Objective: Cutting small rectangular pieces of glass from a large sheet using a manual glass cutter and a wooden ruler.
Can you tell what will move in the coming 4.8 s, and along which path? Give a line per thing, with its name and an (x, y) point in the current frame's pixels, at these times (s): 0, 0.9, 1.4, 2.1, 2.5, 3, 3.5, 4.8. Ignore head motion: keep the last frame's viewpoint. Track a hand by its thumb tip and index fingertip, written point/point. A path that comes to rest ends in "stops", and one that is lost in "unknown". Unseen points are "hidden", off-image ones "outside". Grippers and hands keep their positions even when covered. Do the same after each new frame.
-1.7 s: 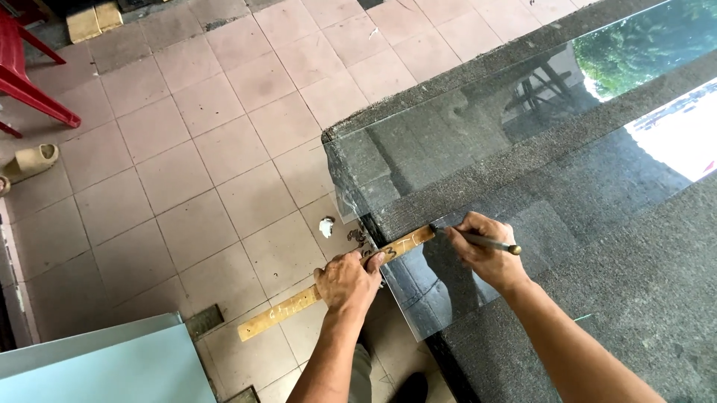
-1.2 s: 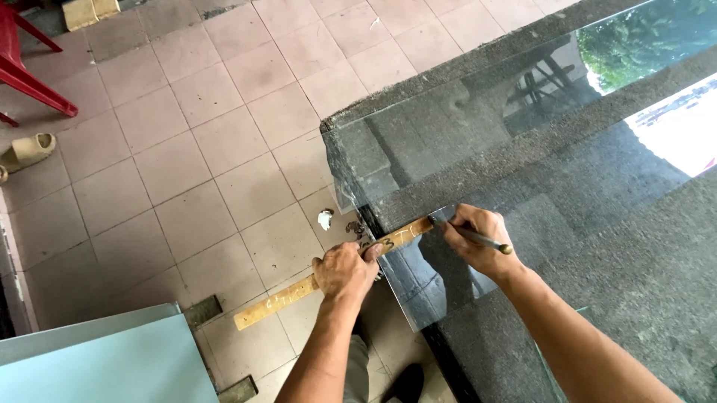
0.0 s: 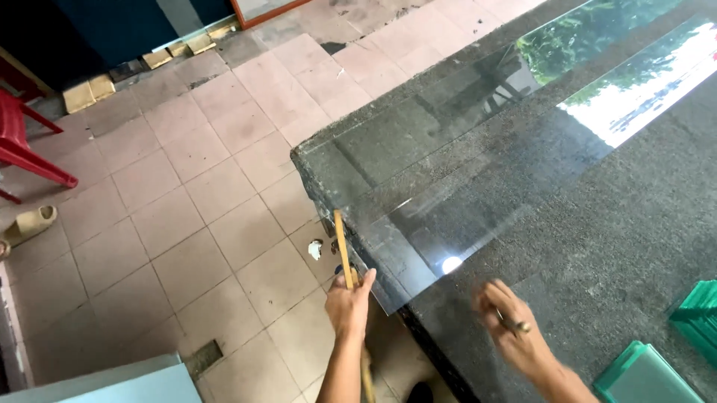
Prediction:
wooden ruler: (354, 305) (392, 301) (319, 284) (321, 262) (321, 264) (323, 263) (322, 264) (358, 302)
brass-tipped glass cutter: (507, 320) (540, 310) (561, 275) (440, 207) (436, 209) (433, 209) (431, 208) (487, 292)
small rectangular glass piece: hidden (524, 329) (544, 327) (524, 319) stops
left hand: (371, 271)/(361, 283) (419, 301)/(413, 305) (348, 250)/(339, 267) (355, 234)/(341, 251) (356, 237)/(342, 252) (358, 237)/(344, 254) (357, 237)/(344, 254) (382, 280)/(365, 293)
right hand: (484, 308)/(486, 315) (523, 321)/(520, 322) (553, 288)/(566, 291) (417, 204)/(423, 211) (415, 205)/(424, 211) (412, 206)/(421, 211) (412, 205)/(419, 209) (459, 287)/(473, 294)

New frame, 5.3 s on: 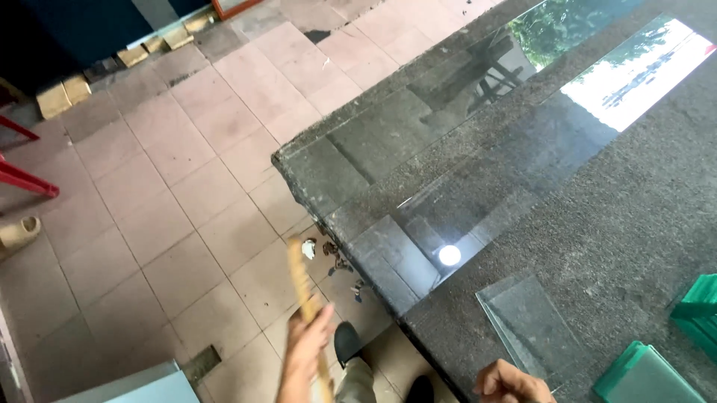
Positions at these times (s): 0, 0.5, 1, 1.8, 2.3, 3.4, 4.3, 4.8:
wooden ruler: (313, 330) (374, 321) (301, 284) (299, 279) (304, 284) (350, 299) (351, 340) (298, 322)
brass-tipped glass cutter: (509, 301) (536, 303) (540, 250) (408, 212) (414, 222) (498, 316) (544, 301) (562, 295)
small rectangular glass piece: hidden (492, 344) (520, 306) (510, 314) (510, 314) (510, 314) (510, 314) hidden
small rectangular glass piece: hidden hidden hidden hidden hidden hidden (418, 336) (524, 317)
left hand: (330, 308)/(325, 309) (403, 316)/(384, 307) (335, 250)/(323, 269) (334, 245)/(322, 263) (340, 251)/(327, 271) (369, 271)/(357, 279) (376, 340)/(363, 351) (326, 284)/(316, 303)
right hand: (500, 383)/(495, 392) (526, 322)/(512, 313) (515, 249)/(512, 257) (386, 210)/(395, 215) (393, 219)/(406, 220) (479, 313)/(476, 314) (439, 339)/(429, 334) (551, 311)/(568, 311)

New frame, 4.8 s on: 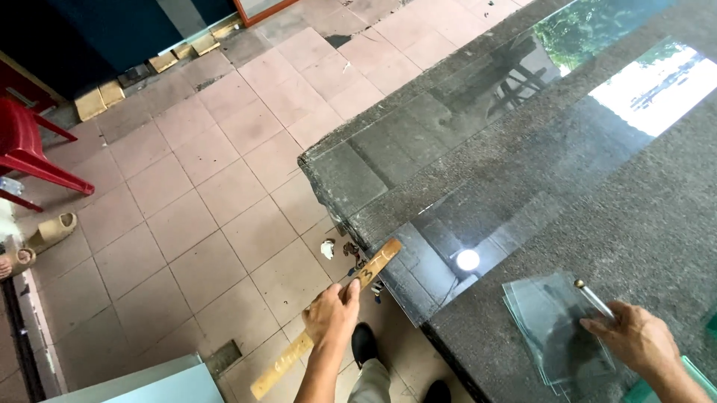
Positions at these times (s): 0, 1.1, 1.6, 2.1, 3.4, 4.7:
wooden ruler: (327, 318) (328, 282) (328, 282) (327, 284) (368, 318) (323, 285)
brass-tipped glass cutter: (600, 306) (440, 221) (438, 217) (436, 224) (550, 342) (593, 261)
small rectangular glass piece: (558, 327) (541, 315) (541, 315) (541, 315) (541, 315) hidden
left hand: (355, 282)/(345, 301) (361, 251)/(350, 271) (362, 252)/(350, 274) (361, 254)/(349, 274) (389, 285)/(374, 296) (355, 254)/(342, 266)
right hand: (587, 322)/(606, 323) (416, 218)/(426, 223) (414, 216)/(421, 221) (414, 223)/(427, 226) (507, 328)/(512, 331) (575, 269)/(591, 288)

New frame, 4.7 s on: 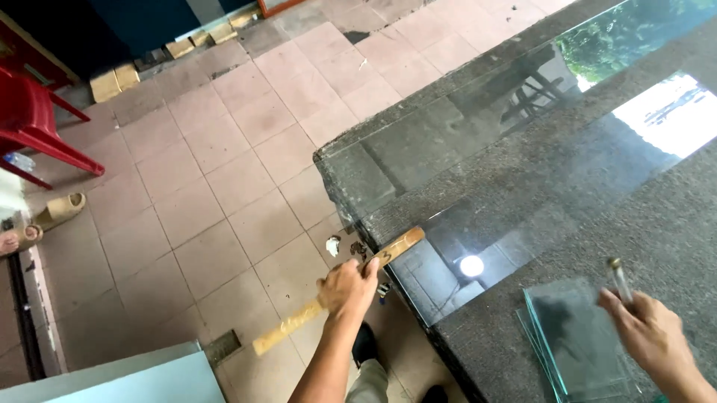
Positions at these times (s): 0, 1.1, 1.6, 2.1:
wooden ruler: (339, 290) (342, 278) (377, 346) (402, 319)
brass-tipped glass cutter: (623, 289) (466, 232) (517, 311) (583, 395)
left hand: (374, 261)/(359, 272) (382, 251)/(367, 266) (418, 316)/(400, 331) (424, 293)/(401, 302)
right hand: (603, 296)/(618, 317) (443, 227)/(453, 230) (489, 299)/(499, 300) (553, 381)/(546, 379)

